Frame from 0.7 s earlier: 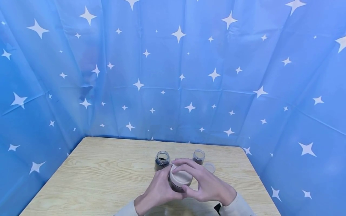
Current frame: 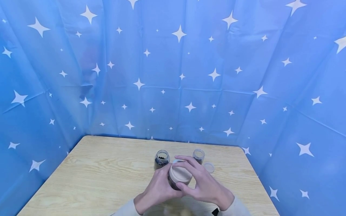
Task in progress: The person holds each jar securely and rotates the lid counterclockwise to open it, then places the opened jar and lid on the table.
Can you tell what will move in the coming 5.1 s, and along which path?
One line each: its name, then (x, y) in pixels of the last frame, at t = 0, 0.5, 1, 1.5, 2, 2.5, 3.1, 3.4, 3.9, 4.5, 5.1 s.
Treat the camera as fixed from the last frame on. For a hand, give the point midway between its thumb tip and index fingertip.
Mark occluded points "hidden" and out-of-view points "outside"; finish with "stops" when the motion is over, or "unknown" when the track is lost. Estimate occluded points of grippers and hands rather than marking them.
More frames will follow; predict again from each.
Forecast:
wide clear jar with dark contents: (176, 182) (175, 180) (174, 179) (175, 180) (175, 180) (174, 181) (174, 181) (174, 180) (174, 178) (172, 175) (169, 174)
round beige lid: (181, 173) (181, 170) (181, 170) (181, 171) (181, 172) (180, 172) (181, 172) (182, 171) (186, 169) (191, 167) (194, 167)
left hand: (187, 180) (186, 179) (186, 178) (186, 178) (186, 178) (186, 179) (187, 179) (186, 179) (185, 178) (182, 177) (179, 176)
right hand: (179, 175) (179, 171) (178, 170) (179, 171) (179, 173) (179, 175) (180, 174) (181, 173) (185, 170) (189, 167) (193, 167)

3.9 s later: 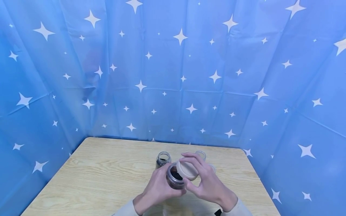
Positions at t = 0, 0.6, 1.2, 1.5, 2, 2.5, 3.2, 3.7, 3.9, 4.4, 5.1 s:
wide clear jar with dark contents: (175, 179) (174, 176) (171, 175) (169, 174) (167, 173) (164, 172) (161, 172) (159, 171) (157, 171) (153, 169) (148, 169)
round beige lid: (187, 170) (192, 168) (195, 168) (195, 169) (192, 175) (189, 179) (186, 183) (183, 186) stops
left hand: (186, 179) (184, 179) (180, 177) (179, 177) (176, 176) (173, 175) (171, 174) (168, 174) (167, 173) (162, 172) (156, 171)
right hand: (186, 171) (191, 168) (194, 168) (194, 169) (189, 175) (187, 179) (186, 185) (182, 189) (183, 189) (187, 183) (192, 179)

